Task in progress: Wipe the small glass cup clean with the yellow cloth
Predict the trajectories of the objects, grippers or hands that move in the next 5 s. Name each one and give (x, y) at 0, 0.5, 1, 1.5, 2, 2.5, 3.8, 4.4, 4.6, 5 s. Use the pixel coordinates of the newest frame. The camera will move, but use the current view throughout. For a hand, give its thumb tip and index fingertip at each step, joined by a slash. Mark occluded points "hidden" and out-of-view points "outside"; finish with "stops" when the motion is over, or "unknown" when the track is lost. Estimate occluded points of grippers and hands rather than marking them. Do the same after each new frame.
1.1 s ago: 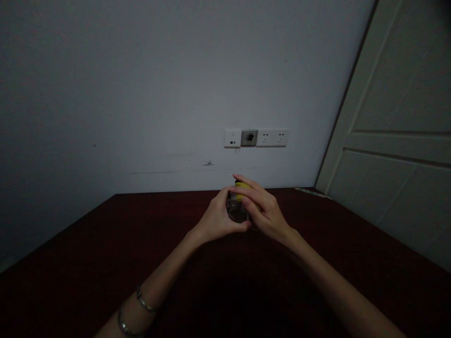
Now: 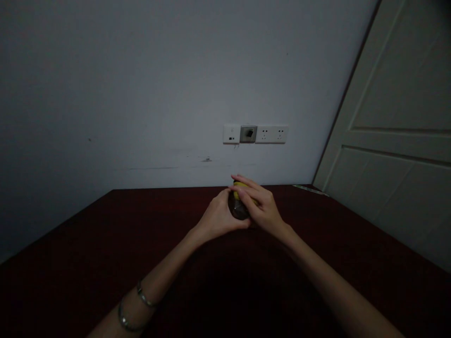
small glass cup: (237, 206) (235, 201) (236, 201) (238, 201) (230, 197) (233, 196) (235, 206) (236, 206) (229, 204) (235, 203)
yellow cloth: (240, 191) (249, 206) (250, 209) (254, 208) (246, 205) (248, 208) (237, 196) (238, 195) (238, 198) (249, 210)
left hand: (251, 220)/(243, 195) (251, 215)/(241, 193) (253, 216)/(242, 192) (254, 223)/(243, 191) (243, 201)/(244, 200) (238, 213)/(238, 192) (247, 222)/(241, 192) (250, 220)/(241, 200) (245, 215)/(243, 204) (251, 221)/(240, 195)
right hand: (240, 195)/(228, 189) (249, 190)/(236, 183) (249, 187)/(238, 183) (249, 180)/(237, 179) (231, 222)/(236, 176) (235, 201)/(237, 179) (239, 199)/(228, 187) (240, 196)/(228, 190) (233, 205)/(222, 197) (245, 186)/(235, 179)

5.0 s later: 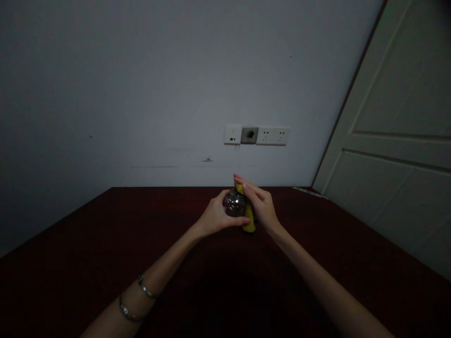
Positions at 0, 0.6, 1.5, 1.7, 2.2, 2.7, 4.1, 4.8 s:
left hand: (249, 221)/(239, 195) (248, 214)/(240, 203) (249, 219)/(240, 197) (248, 218)/(241, 201) (249, 224)/(241, 200) (240, 204)/(240, 210) (241, 218)/(235, 190) (237, 218)/(235, 190)
right hand: (244, 186)/(235, 179) (240, 200)/(230, 192) (240, 195)/(232, 188) (241, 197)/(232, 191) (247, 187)/(238, 184) (230, 228)/(228, 185) (238, 198)/(230, 182) (238, 195)/(229, 184)

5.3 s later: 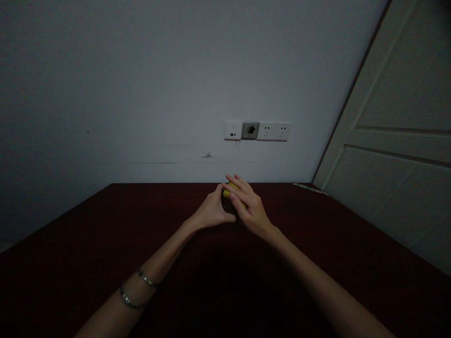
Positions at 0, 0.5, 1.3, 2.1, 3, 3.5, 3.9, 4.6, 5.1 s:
small glass cup: (228, 203) (227, 202) (234, 199) (230, 195) (229, 192) (235, 193) (230, 195) (226, 200) (229, 200)
yellow cloth: (229, 192) (234, 192) (246, 207) (240, 197) (243, 200) (246, 200) (242, 202) (232, 199) (234, 192)
left hand: (238, 215)/(235, 192) (242, 213)/(236, 192) (246, 215)/(238, 194) (245, 210)/(235, 191) (239, 198)/(237, 202) (237, 217)/(233, 184) (241, 215)/(234, 187) stops
right hand: (232, 196)/(222, 184) (234, 201)/(222, 190) (245, 188)/(235, 179) (242, 195)/(232, 186) (227, 215)/(237, 171) (233, 197)/(240, 174) (228, 204)/(238, 176) (237, 208)/(224, 193) (238, 195)/(226, 183)

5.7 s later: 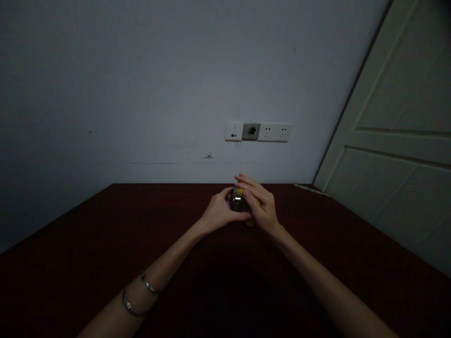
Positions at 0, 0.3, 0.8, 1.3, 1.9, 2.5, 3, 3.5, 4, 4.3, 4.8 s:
small glass cup: (237, 201) (234, 201) (237, 196) (239, 200) (240, 203) (242, 201) (233, 196) (235, 199) (233, 196) (232, 201) (227, 198)
yellow cloth: (242, 194) (239, 197) (248, 206) (252, 208) (254, 210) (255, 206) (248, 205) (249, 203) (246, 207) (233, 193) (233, 194)
left hand: (251, 215)/(243, 195) (249, 214)/(242, 194) (251, 212)/(242, 191) (253, 219)/(246, 192) (254, 225)/(245, 188) (254, 221)/(247, 192) (240, 200)/(241, 206) (240, 224)/(241, 187) (246, 216)/(235, 187) (246, 214)/(236, 190) (242, 207)/(234, 184)
right hand: (244, 193)/(233, 186) (245, 196)/(232, 190) (250, 191)/(239, 182) (251, 184)/(240, 181) (245, 183)/(238, 182) (251, 178)/(242, 177) (232, 215)/(237, 173) (237, 191)/(243, 175) (243, 185)/(238, 172) (239, 200)/(226, 184) (235, 207)/(223, 194)

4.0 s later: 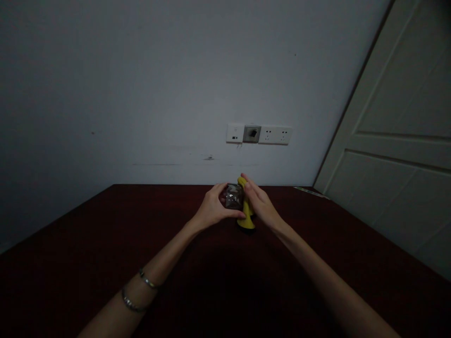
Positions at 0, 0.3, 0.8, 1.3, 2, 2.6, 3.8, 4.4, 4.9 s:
yellow cloth: (247, 208) (234, 193) (233, 195) (234, 196) (246, 213) (249, 211) (245, 205) (246, 210) (250, 212)
left hand: (246, 217)/(235, 188) (246, 215)/(237, 192) (242, 208)/(234, 185) (239, 209)/(235, 194) (246, 210)/(237, 191) (247, 213)/(242, 193) (234, 222)/(229, 181) (243, 221)/(236, 190) (246, 222)/(241, 187)
right hand: (243, 186)/(239, 173) (239, 200)/(227, 185) (235, 208)/(224, 194) (234, 209)/(223, 196) (240, 192)/(231, 185) (243, 194)/(235, 187) (233, 205)/(240, 178) (243, 196)/(235, 179) (246, 190)/(235, 183)

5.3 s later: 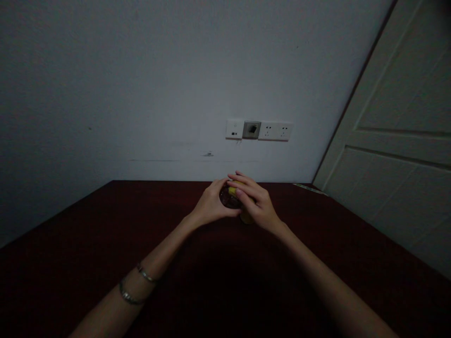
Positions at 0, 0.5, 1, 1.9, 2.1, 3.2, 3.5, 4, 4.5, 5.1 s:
small glass cup: (229, 197) (233, 195) (231, 193) (226, 195) (234, 193) (231, 185) (228, 187) (228, 189) (226, 193) (222, 197)
yellow cloth: (239, 200) (246, 206) (245, 206) (236, 193) (247, 206) (243, 187) (238, 183) (236, 180) (227, 178) (221, 184)
left hand: (240, 210)/(235, 183) (243, 211)/(233, 185) (245, 207)/(233, 185) (241, 206)/(237, 188) (244, 206)/(238, 189) (224, 169)/(241, 184) (220, 172)/(236, 187) (222, 173)/(234, 191) (222, 176)/(233, 191) (219, 177)/(230, 190)
right hand: (239, 193)/(227, 183) (244, 185)/(233, 177) (241, 188)/(233, 180) (237, 199)/(224, 194) (244, 184)/(235, 175) (244, 184)/(247, 165) (241, 189)/(241, 166) (240, 189)/(238, 168) (238, 194)/(228, 175) (232, 201)/(219, 182)

